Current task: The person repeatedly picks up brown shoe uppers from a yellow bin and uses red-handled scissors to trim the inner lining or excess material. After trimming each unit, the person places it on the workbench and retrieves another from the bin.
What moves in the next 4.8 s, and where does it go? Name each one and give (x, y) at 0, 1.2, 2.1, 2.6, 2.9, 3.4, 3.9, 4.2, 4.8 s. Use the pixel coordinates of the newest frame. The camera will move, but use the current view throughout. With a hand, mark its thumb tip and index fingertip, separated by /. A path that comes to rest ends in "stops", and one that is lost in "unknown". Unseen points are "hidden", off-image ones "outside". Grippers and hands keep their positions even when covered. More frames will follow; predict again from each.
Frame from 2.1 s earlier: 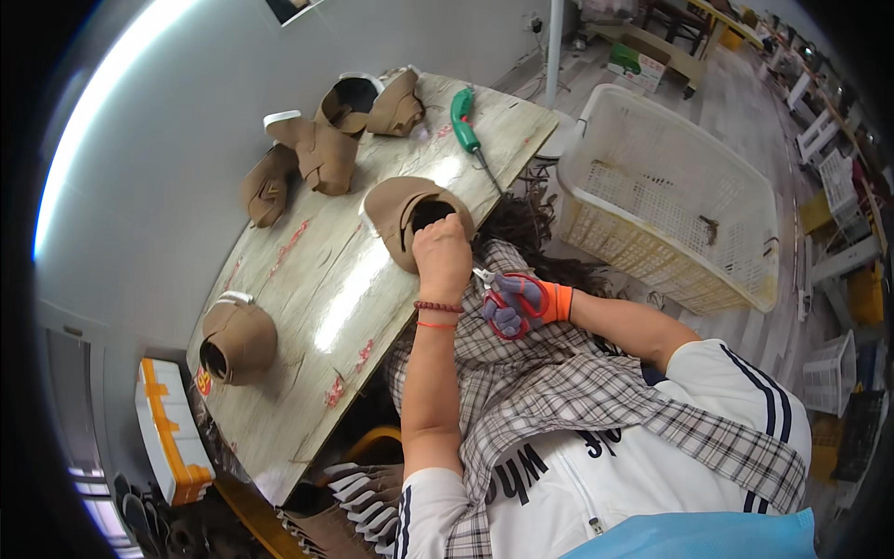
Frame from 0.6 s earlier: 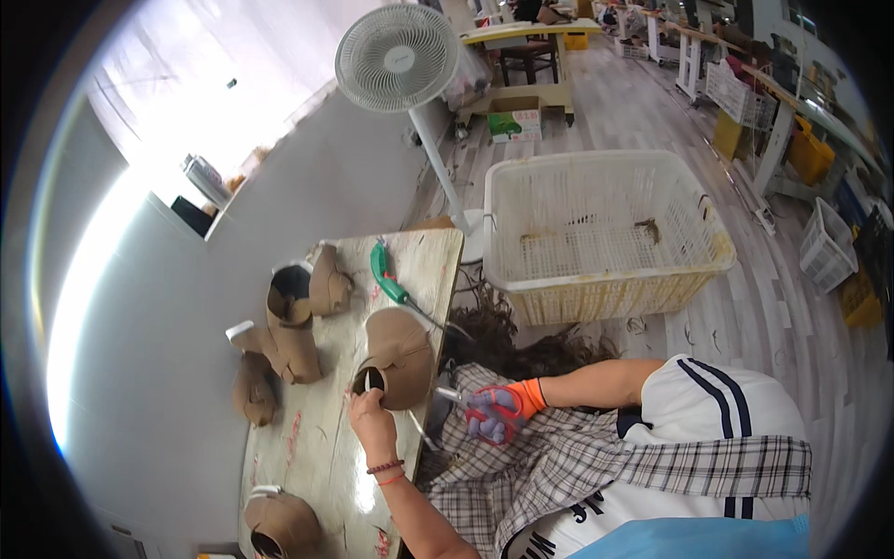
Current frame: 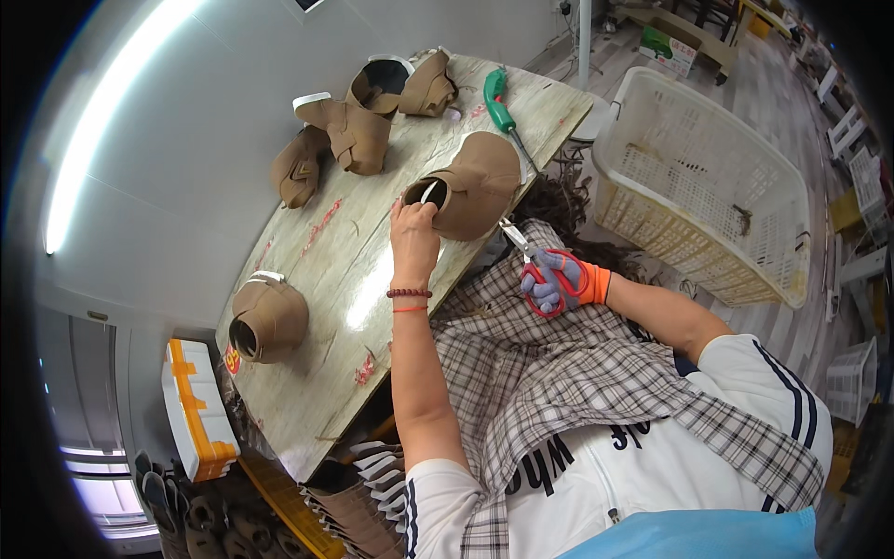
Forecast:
left hand: (424, 220)/(435, 213) (432, 223)/(437, 220) (432, 223)/(437, 219) (432, 225)/(436, 219) (432, 226)/(437, 217) (435, 227)/(437, 221) (440, 231)/(439, 219) (443, 230)/(438, 218) (460, 227)/(447, 217)

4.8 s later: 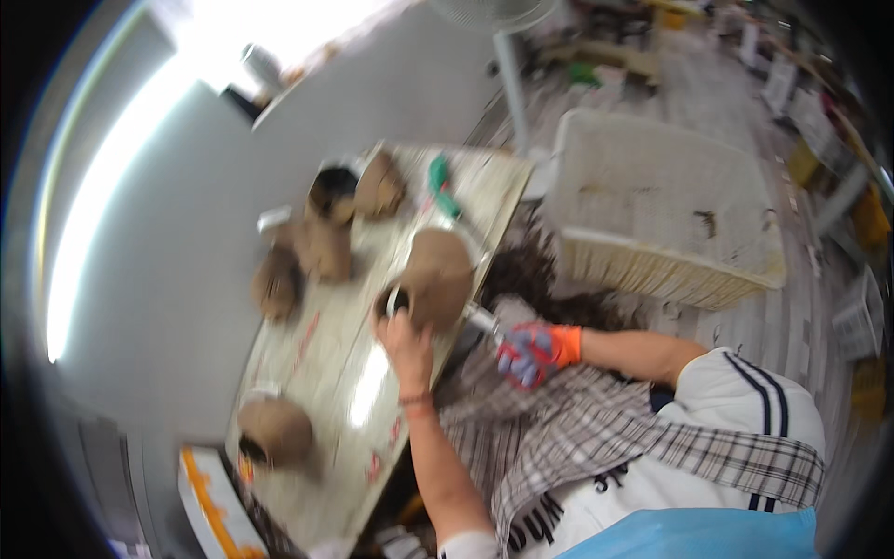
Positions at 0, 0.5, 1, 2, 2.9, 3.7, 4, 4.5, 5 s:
brown shoe upper: (433, 281) (431, 278) (430, 281) (425, 283) (420, 288) (432, 286) (429, 286) (398, 401) (475, 478)
red-handled scissors: (503, 337) (504, 344) (503, 345) (502, 341) (500, 349) (507, 348) (502, 352) (616, 300) (492, 435)
left hand: (426, 327)/(411, 322) (423, 326)/(409, 325) (423, 327)/(410, 328) (404, 328)/(393, 318) (383, 327)/(385, 320) (392, 340)/(397, 325) (391, 338)/(396, 323) (348, 447)/(355, 441) (427, 521)/(434, 508)
right hand: (504, 337)/(515, 355) (502, 334)/(495, 365) (500, 336)/(497, 369) (504, 333)/(513, 362) (499, 333)/(504, 368) (498, 337)/(497, 365) (498, 339)/(499, 369) (623, 328)/(639, 296) (515, 436)/(509, 423)

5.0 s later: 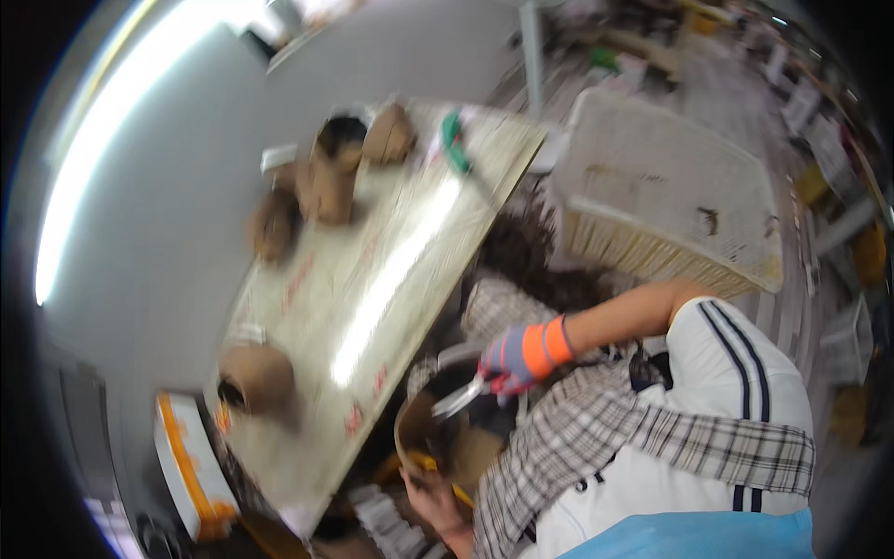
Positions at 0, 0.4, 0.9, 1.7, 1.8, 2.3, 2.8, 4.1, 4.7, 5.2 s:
red-handled scissors: (478, 389) (486, 362) (488, 384) (498, 390) (498, 391) (497, 399) (484, 416) (501, 396) (486, 395) (487, 390)
left hand: (400, 472)/(409, 460) (414, 473)/(420, 462) (447, 464)/(444, 454) (461, 470)/(451, 456) (459, 468)/(450, 455) (459, 471)/(450, 457) (460, 467)/(450, 454) (443, 477)/(434, 461) (416, 430)/(414, 414) (416, 430)/(415, 416)
right hand: (501, 393)/(496, 379) (504, 372)/(494, 347) (509, 382)/(494, 363) (515, 382)/(500, 369) (516, 383)/(502, 370) (523, 413)/(508, 377) (506, 420)/(501, 391) (520, 406)/(516, 376) (471, 373)/(527, 402) (490, 403)/(515, 382)

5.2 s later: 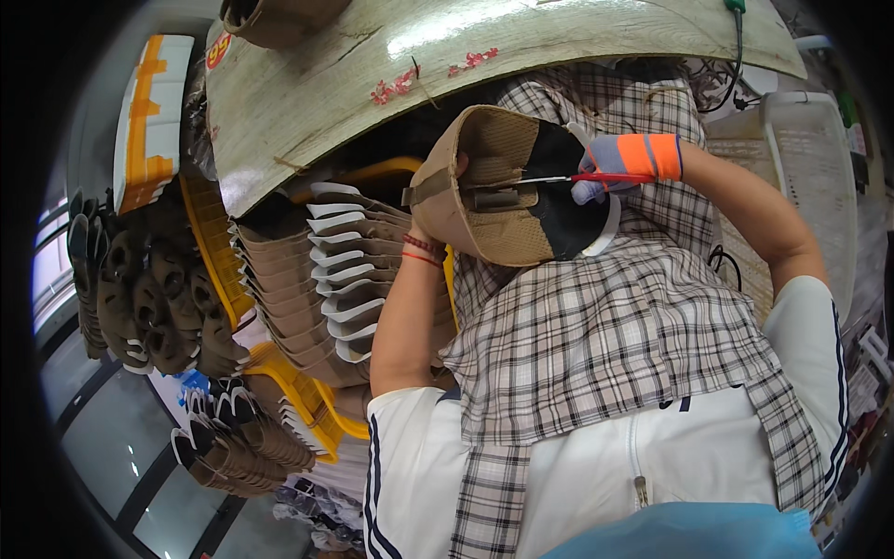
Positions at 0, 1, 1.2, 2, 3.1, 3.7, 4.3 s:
red-handled scissors: (576, 177) (554, 172) (545, 172) (589, 156) (581, 153) (538, 142) (577, 214)
left hand: (459, 156)/(466, 139) (456, 158)/(460, 134) (458, 157)/(464, 133) (452, 153)/(460, 135) (448, 149)/(454, 130) (448, 154)/(452, 132) (455, 232)/(455, 221)
right hand: (574, 195)/(605, 196) (528, 178)/(595, 220) (517, 178)/(586, 219) (606, 168)/(606, 139) (598, 164)/(594, 143) (566, 145)/(559, 124) (597, 226)/(600, 199)

